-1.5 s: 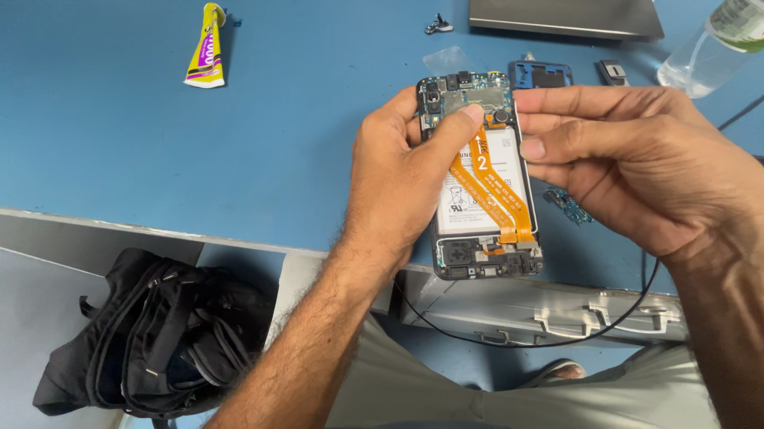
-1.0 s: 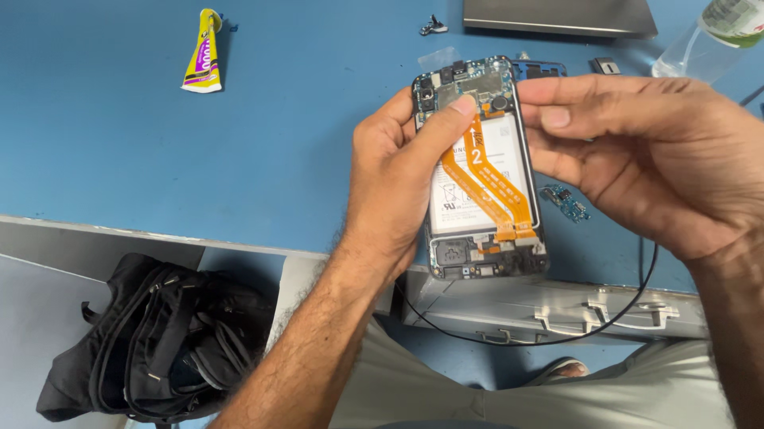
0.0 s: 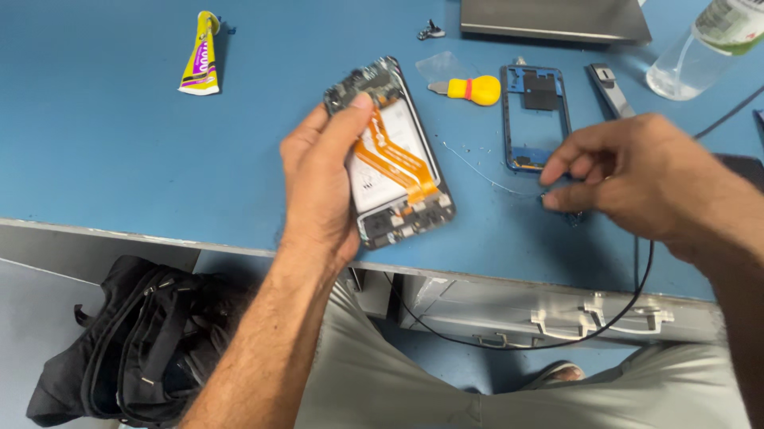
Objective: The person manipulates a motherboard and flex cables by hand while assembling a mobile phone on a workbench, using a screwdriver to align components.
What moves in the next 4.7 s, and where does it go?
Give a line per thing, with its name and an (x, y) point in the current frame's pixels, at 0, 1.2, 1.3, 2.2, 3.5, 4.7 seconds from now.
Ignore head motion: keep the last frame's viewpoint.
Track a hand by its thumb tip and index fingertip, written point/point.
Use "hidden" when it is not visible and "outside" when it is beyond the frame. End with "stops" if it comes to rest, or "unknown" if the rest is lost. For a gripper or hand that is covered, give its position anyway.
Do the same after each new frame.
opened smartphone with orange flex cables: (389, 153) (428, 110) (424, 106) (435, 89) (439, 104) (449, 115)
small blue circuit board: (561, 205) (529, 143) (529, 148) (499, 162) (504, 165) (504, 178)
left hand: (359, 103)/(376, 100) (445, 148)/(406, 64) (442, 152)/(400, 61) (472, 183)/(384, 32) (491, 189)/(402, 57) (472, 178)/(429, 67)
right hand: (552, 210)/(560, 187) (586, 118)/(566, 120) (584, 125)/(566, 127) (551, 138)/(540, 144) (546, 142)/(538, 131) (543, 153)/(540, 151)

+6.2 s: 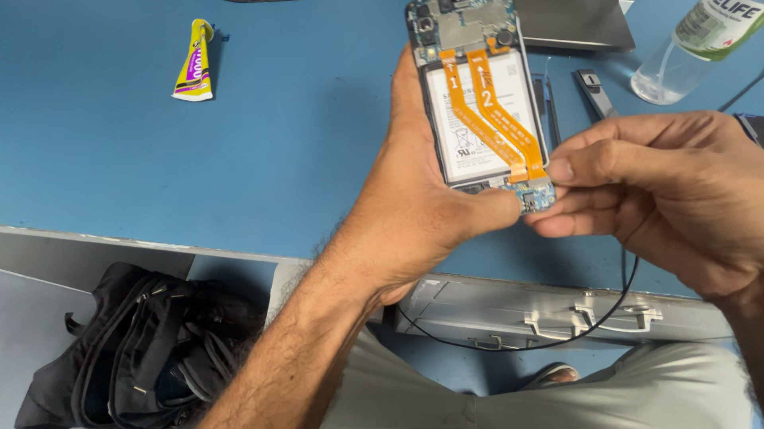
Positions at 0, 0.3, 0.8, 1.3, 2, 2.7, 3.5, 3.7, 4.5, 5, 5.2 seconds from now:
opened smartphone with orange flex cables: (480, 107) (486, 116) (475, 116) (469, 110) (472, 116) (474, 113) (489, 131) (503, 142) (504, 157) (508, 159) (516, 148)
small blue circuit board: (532, 197) (538, 203) (535, 194) (530, 197) (535, 199) (539, 197) (544, 219) (550, 236) (534, 260) (544, 261) (553, 257)
left hand: (510, 204)/(445, 31) (514, 210)/(461, 53) (521, 200)/(450, 59) (514, 205)/(430, 43) (522, 202)/(433, 50) (525, 201)/(436, 43) (528, 231)/(450, 61) (532, 242)/(464, 63) (516, 265)/(465, 71) (529, 267)/(484, 72) (530, 263)/(481, 60)
right hand: (581, 155)/(558, 165) (583, 151)/(559, 163) (584, 147)/(559, 157) (580, 158)/(559, 168) (578, 161)/(556, 172) (579, 164)/(561, 170) (577, 157)/(568, 169) (579, 147)/(570, 156) (589, 97)/(571, 112) (592, 81)/(560, 99) (594, 99)/(568, 100)

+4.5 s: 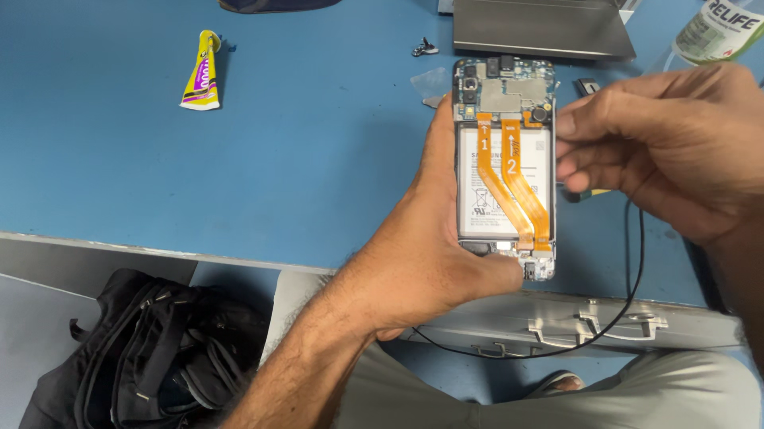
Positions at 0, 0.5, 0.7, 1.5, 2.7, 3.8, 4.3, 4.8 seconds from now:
opened smartphone with orange flex cables: (505, 167) (509, 168) (516, 158) (527, 153) (492, 130) (491, 133) (515, 143) (501, 163)
small blue circuit board: (535, 267) (545, 268) (553, 264) (558, 268) (543, 230) (536, 236) (547, 260) (540, 252)
left hand: (517, 272)/(466, 84) (529, 274)/(484, 85) (530, 270)/(482, 73) (538, 274)/(469, 47) (527, 238)/(447, 41) (526, 215)/(457, 38) (540, 231)/(472, 34) (535, 225)/(492, 88)
right hand: (587, 109)/(570, 124) (590, 94)/(559, 111) (591, 111)/(567, 111) (612, 93)/(592, 102) (591, 186)/(566, 164) (604, 144)/(574, 138) (569, 67)/(578, 58) (590, 60)/(584, 69)

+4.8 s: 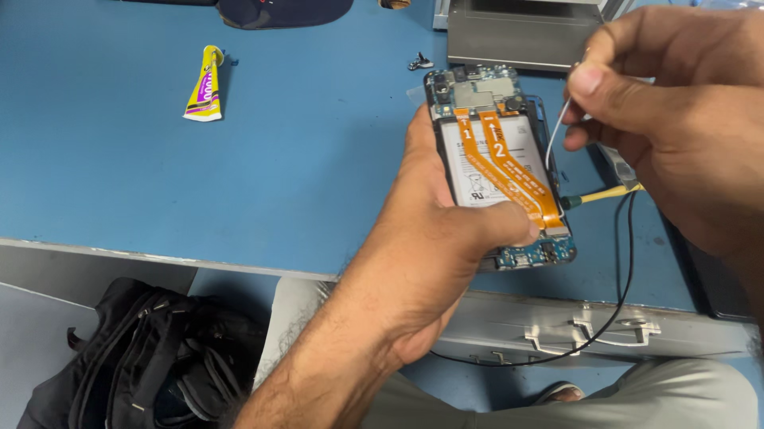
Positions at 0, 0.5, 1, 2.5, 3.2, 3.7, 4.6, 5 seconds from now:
opened smartphone with orange flex cables: (498, 167) (495, 156) (490, 145) (496, 134) (517, 181) (518, 195) (493, 214) (490, 221)
small blue circuit board: (537, 253) (539, 241) (539, 227) (544, 238) (552, 285) (555, 299) (496, 319) (495, 325)
left hand: (531, 225)/(489, 95) (526, 219)/(485, 94) (516, 213)/(470, 81) (525, 223)/(452, 43) (540, 271)/(486, 93) (544, 263)/(490, 131) (515, 150)/(477, 168) (512, 162)/(477, 176)
right hand: (582, 69)/(576, 77) (603, 71)/(598, 70) (592, 182)/(560, 179) (591, 176)/(572, 187) (596, 113)/(577, 120) (594, 120)/(575, 133) (569, 146)/(549, 160) (569, 149)/(549, 167)

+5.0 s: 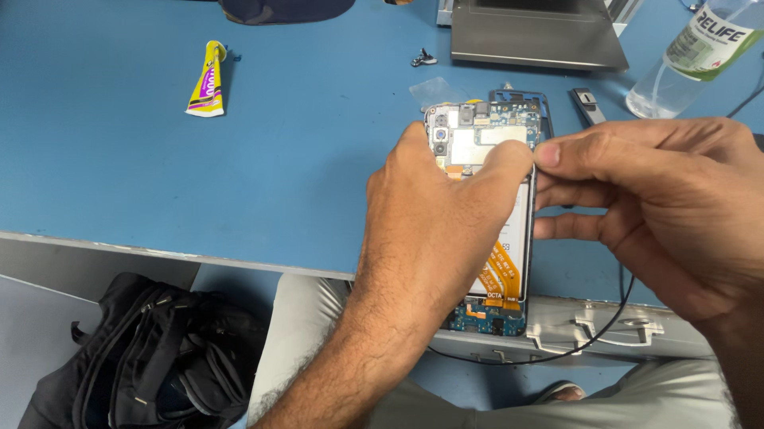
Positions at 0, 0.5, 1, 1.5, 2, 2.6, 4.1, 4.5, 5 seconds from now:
opened smartphone with orange flex cables: (489, 217) (495, 203) (491, 191) (487, 202) (493, 216) (489, 206) (478, 230) (475, 234) (479, 214)
small blue circuit board: (494, 321) (509, 316) (505, 307) (492, 318) (489, 334) (485, 327) (467, 337) (469, 342) (467, 334)
left hand: (511, 158)/(477, 173) (528, 140)/(489, 151) (542, 143)/(494, 137) (547, 144)/(494, 142) (524, 155)/(483, 162) (547, 149)/(496, 155) (525, 184)/(480, 183) (521, 178)/(474, 188) (522, 166)/(486, 162)
right hand: (568, 146)/(548, 164) (574, 130)/(558, 152) (584, 128)/(552, 145) (599, 131)/(553, 148) (592, 148)/(565, 163) (589, 140)/(549, 161) (579, 161)/(542, 186) (572, 162)/(541, 178) (584, 136)/(552, 161)

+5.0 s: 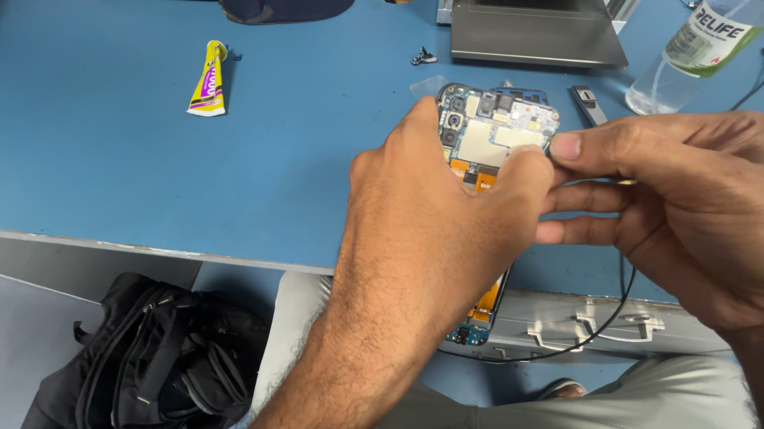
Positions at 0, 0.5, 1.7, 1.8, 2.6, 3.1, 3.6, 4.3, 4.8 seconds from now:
opened smartphone with orange flex cables: (480, 212) (482, 205) (491, 197) (493, 194) (485, 200) (484, 199) (488, 197) (495, 194) (502, 195)
small blue circuit board: (468, 332) (469, 333) hidden hidden (472, 329) (470, 329) (469, 329) (480, 328) (489, 331)
left hand: (523, 163)/(486, 160) (565, 156)/(495, 164) (561, 165)/(483, 157) (575, 148)/(502, 140) (561, 159)/(489, 167) (562, 153)/(493, 160) (579, 144)/(516, 153) (589, 133)/(526, 146) (569, 136)/(526, 138)
right hand: (585, 134)/(553, 159) (593, 134)/(555, 155) (603, 136)/(564, 154) (603, 136)/(564, 154) (616, 138)/(569, 153) (612, 133)/(564, 151) (617, 132)/(568, 148) (618, 127)/(576, 143) (627, 123)/(591, 147)

